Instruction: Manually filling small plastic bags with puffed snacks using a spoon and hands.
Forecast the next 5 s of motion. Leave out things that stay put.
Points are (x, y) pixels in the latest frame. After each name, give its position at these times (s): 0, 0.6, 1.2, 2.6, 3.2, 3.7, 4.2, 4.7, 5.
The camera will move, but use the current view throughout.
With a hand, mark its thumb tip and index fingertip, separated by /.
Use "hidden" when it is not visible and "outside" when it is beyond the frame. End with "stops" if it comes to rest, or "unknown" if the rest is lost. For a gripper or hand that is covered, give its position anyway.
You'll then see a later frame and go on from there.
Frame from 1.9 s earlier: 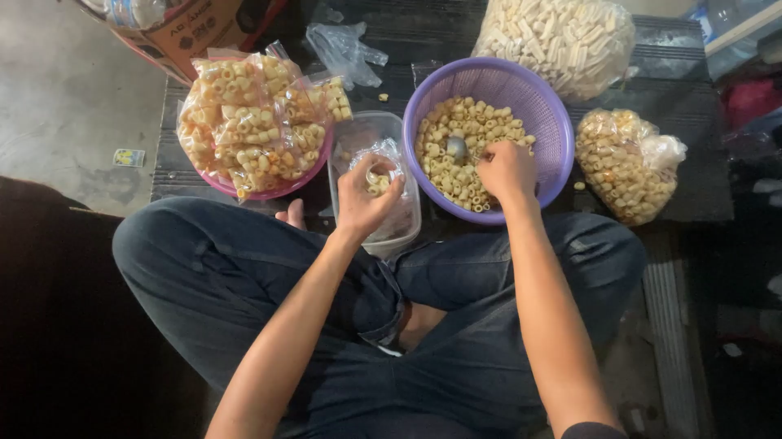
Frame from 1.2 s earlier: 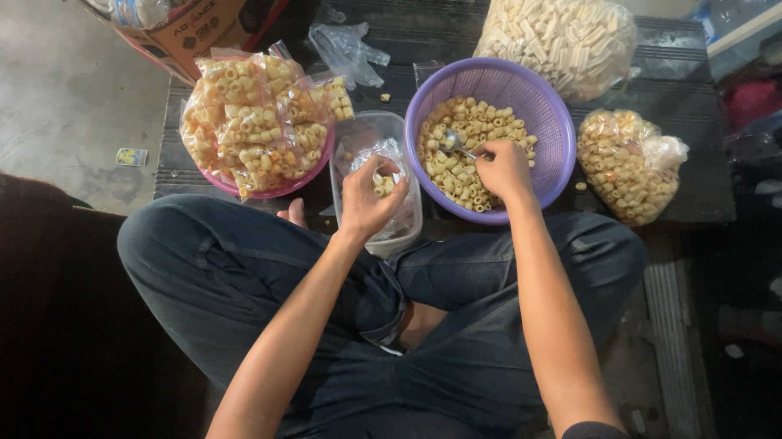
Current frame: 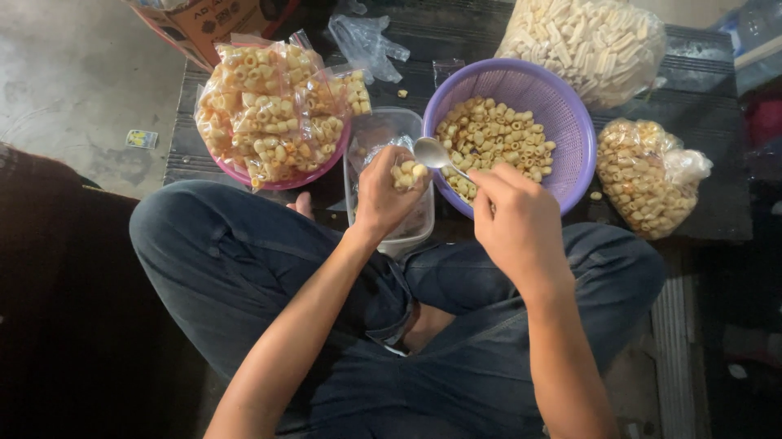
small clear plastic snack bag: (408, 176) (411, 178) (436, 175) (469, 164) (478, 160) (491, 164) (492, 165) (484, 171) (479, 171)
left hand: (425, 170)/(411, 159) (427, 179)/(414, 158) (441, 196)/(438, 144) (481, 180)/(483, 159) (481, 155)/(474, 171) (488, 152)/(482, 168) (487, 152)/(483, 167) (473, 151)/(480, 157) (466, 153)/(472, 158)
right hand: (485, 186)/(463, 176) (477, 199)/(452, 192) (445, 183)/(448, 158) (486, 162)/(487, 160) (481, 163)/(501, 137) (498, 165)/(510, 147) (504, 162)/(518, 149) (498, 166)/(520, 147) (496, 170)/(518, 149)

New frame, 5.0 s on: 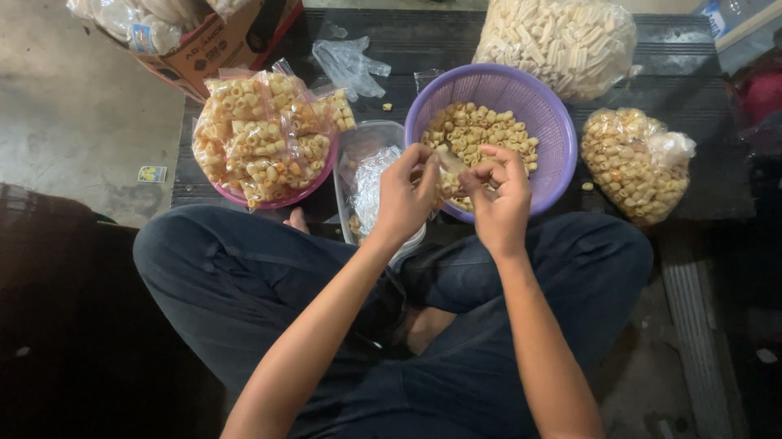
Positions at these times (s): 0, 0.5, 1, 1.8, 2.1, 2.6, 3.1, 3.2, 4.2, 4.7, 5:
small clear plastic snack bag: (448, 174) (412, 230) (401, 233) (396, 233) (397, 235) (393, 231) (392, 230) (392, 230) (399, 231) stops
left hand: (432, 158)/(440, 162) (395, 202)/(400, 208) (407, 221)/(405, 213) (408, 223)/(405, 214) (408, 225)/(401, 204) (411, 229)/(401, 204) (414, 223)/(400, 203) (414, 223)/(400, 204) (424, 235)/(417, 212) (426, 248)/(416, 222) (413, 245)/(405, 220)
right hand: (465, 172)/(483, 150) (430, 207)/(441, 186) (420, 220)/(425, 201) (418, 225)/(421, 205) (420, 226)/(425, 207) (418, 226)/(422, 206) (419, 225)/(423, 202) (419, 224)/(424, 202) (423, 216)/(434, 200) (419, 220)/(423, 205) (422, 216)/(432, 198)

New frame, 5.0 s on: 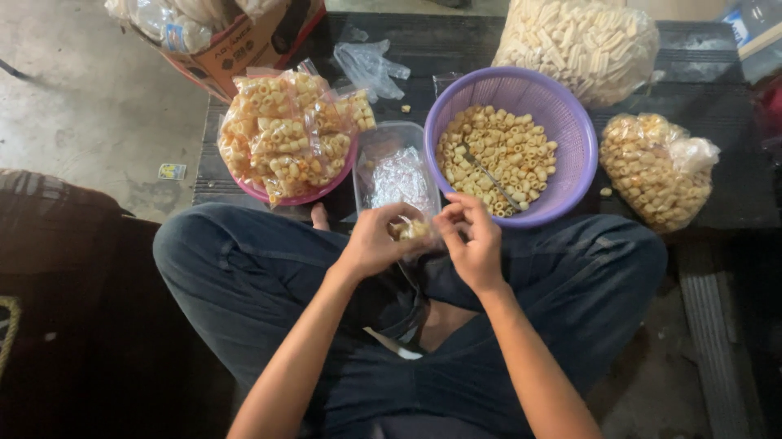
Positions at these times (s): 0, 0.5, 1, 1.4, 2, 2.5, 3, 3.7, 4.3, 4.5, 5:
small clear plastic snack bag: (413, 229) (409, 79) (372, 98) stops
small clear plastic snack bag: hidden hidden hidden hidden (401, 193) (426, 233) (423, 237) (417, 205) (421, 202) (420, 209) (427, 224)
left hand: (427, 245)/(419, 220) (405, 82)/(402, 62) (400, 206)/(412, 188) (405, 208)/(407, 193) (398, 192)/(402, 193) (417, 220)/(417, 218) (421, 213)/(424, 213) (397, 195)/(396, 180) (400, 198)/(405, 184) (406, 201)/(410, 206) (435, 229)/(430, 188)
right hand: (436, 216)/(446, 198) (483, 204)/(495, 184) (476, 201)/(482, 186) (475, 203)/(480, 189) (466, 205)/(470, 192) (444, 228)/(435, 211) (439, 225)/(438, 224) (461, 202)/(459, 207) (474, 195)/(471, 197) (467, 201)/(465, 203) (438, 223)/(434, 222)

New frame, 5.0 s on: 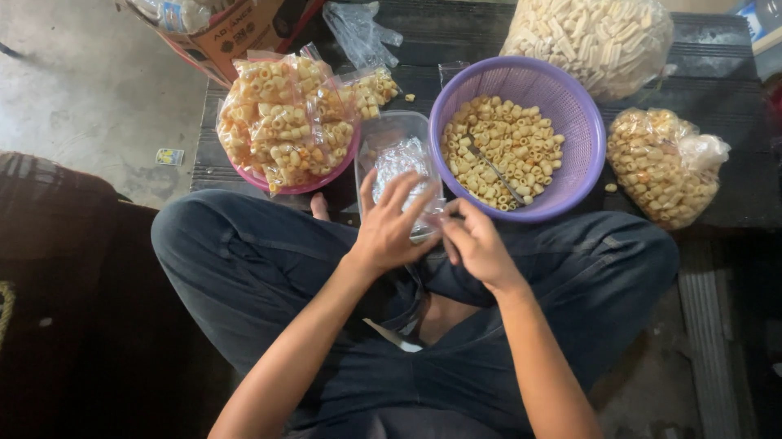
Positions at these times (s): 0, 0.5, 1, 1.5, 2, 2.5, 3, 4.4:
metal spoon: (496, 172) (496, 172) (496, 172) (490, 166) (485, 161) (488, 160) (498, 160) (534, 113)
small clear plastic snack bag: (433, 219) (424, 230) (417, 235) (410, 224) (393, 199) (387, 205) (391, 200) (436, 142)
left hand: (441, 225)/(437, 183) (440, 246)/(438, 218) (425, 202)/(442, 221) (429, 207)/(431, 209) (413, 189)/(411, 181) (388, 178)/(402, 184) (420, 198)/(408, 191) (473, 123)/(456, 118)
right hand: (444, 219)/(440, 218) (422, 243)/(422, 234) (432, 229)/(430, 212) (458, 192)/(458, 186) (501, 172)/(499, 166) (501, 166)/(509, 164) (512, 166)/(509, 165) (557, 133)/(552, 127)

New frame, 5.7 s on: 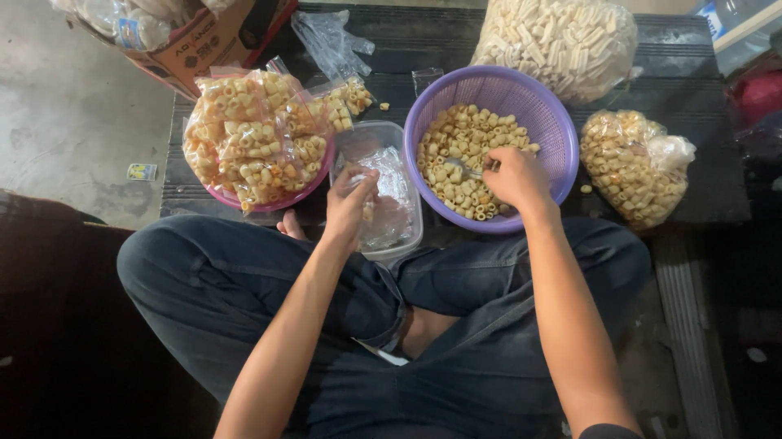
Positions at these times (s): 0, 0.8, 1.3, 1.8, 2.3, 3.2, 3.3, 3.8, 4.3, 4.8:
metal spoon: (473, 168) (483, 178) (480, 181) (470, 175) (462, 179) (477, 132) (482, 140) (459, 170) (460, 169) (419, 177)
small clear plastic snack bag: (364, 199) (373, 199) (375, 200) (377, 200) (378, 200) (390, 158) (380, 163) (360, 177) (371, 190) (380, 187)
left hand: (375, 173)/(372, 173) (394, 188)/(383, 185) (396, 192)/(385, 188) (398, 195)/(387, 189) (400, 195)/(388, 189) (432, 160)/(411, 152) (383, 131)/(372, 134) (384, 168)/(372, 163) (391, 188)/(382, 180) (395, 189)/(386, 177)
right hand: (488, 172)/(487, 174) (497, 177)/(498, 179) (489, 184)/(489, 184) (482, 179)/(479, 179) (478, 183)/(475, 182) (503, 155)/(492, 151) (507, 158)/(497, 151) (474, 178)/(469, 175) (477, 177)/(470, 173) (447, 191)/(431, 186)

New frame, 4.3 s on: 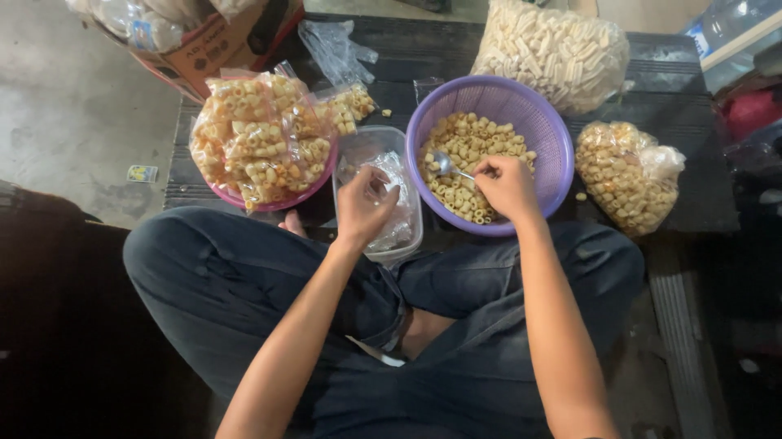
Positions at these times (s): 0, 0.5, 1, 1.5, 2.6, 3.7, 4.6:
metal spoon: (463, 173) (425, 178) (482, 177) (475, 171) (471, 176) (474, 175) (464, 187)
small clear plastic snack bag: (376, 191) (386, 189) (369, 171) (366, 187) (382, 196) (381, 176) (390, 178)
left hand: (396, 191)/(387, 182) (401, 191)/(392, 179) (394, 162)/(382, 159) (388, 181)/(376, 176) (398, 196)/(388, 192) (402, 158)/(391, 151) (421, 155)/(402, 156)
right hand: (480, 182)/(473, 178) (453, 192)/(438, 187) (501, 188)/(495, 185) (491, 180)/(485, 175) (490, 187)/(480, 180) (492, 183)/(485, 180) (398, 230)/(399, 228)

